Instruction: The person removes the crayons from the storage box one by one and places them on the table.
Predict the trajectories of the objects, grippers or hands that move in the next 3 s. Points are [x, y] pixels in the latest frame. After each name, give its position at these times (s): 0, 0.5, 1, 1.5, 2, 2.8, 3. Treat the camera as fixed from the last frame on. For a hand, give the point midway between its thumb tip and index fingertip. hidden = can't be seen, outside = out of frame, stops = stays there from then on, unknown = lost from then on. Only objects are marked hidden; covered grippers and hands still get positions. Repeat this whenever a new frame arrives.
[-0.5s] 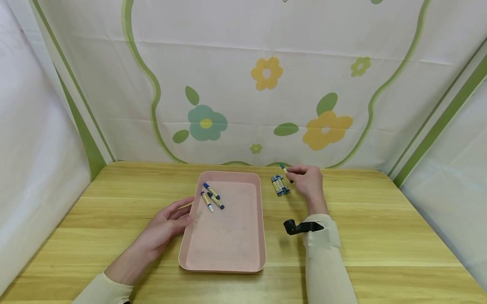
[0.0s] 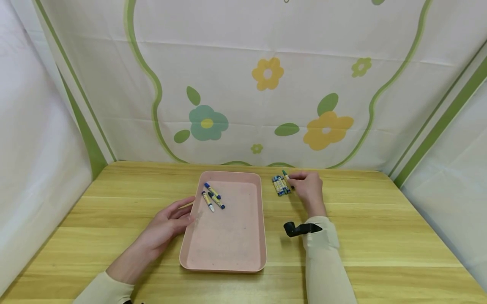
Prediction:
right hand: [290, 179] [289, 181] [289, 181] [287, 174] [286, 169] [276, 165] [272, 164]

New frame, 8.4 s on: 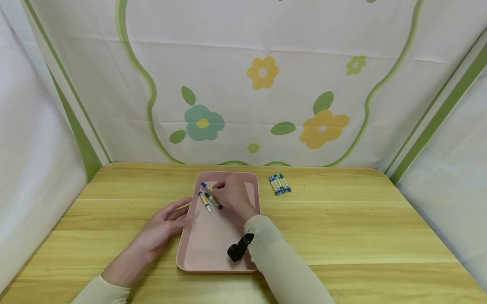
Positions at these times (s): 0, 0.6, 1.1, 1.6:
blue crayon: [208, 189] [209, 179] [213, 174] [212, 171]
right hand: [210, 194] [209, 181] [214, 177] [215, 174]

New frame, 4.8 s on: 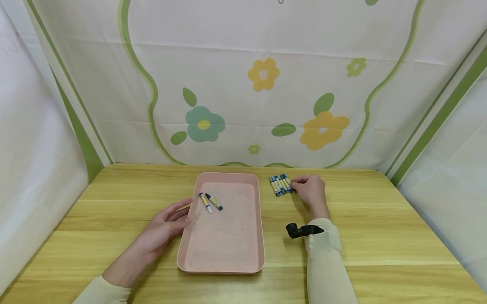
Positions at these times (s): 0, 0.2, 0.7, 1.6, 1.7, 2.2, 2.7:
right hand: [291, 183] [291, 183] [290, 182] [286, 169] [285, 168] [280, 164] [269, 163]

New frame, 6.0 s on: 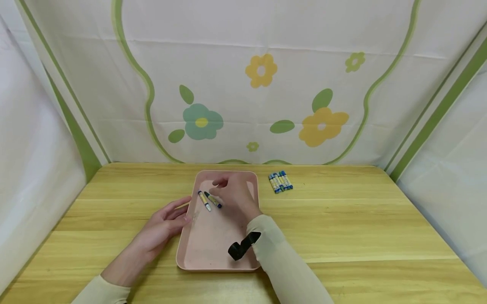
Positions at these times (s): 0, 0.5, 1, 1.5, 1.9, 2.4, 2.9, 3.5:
dark green crayon: [213, 199] [213, 199] [213, 200] [212, 198] [211, 196] [211, 194] [212, 191] [211, 186]
right hand: [210, 189] [207, 198] [207, 201] [209, 199] [209, 198] [209, 196] [209, 192] [208, 186]

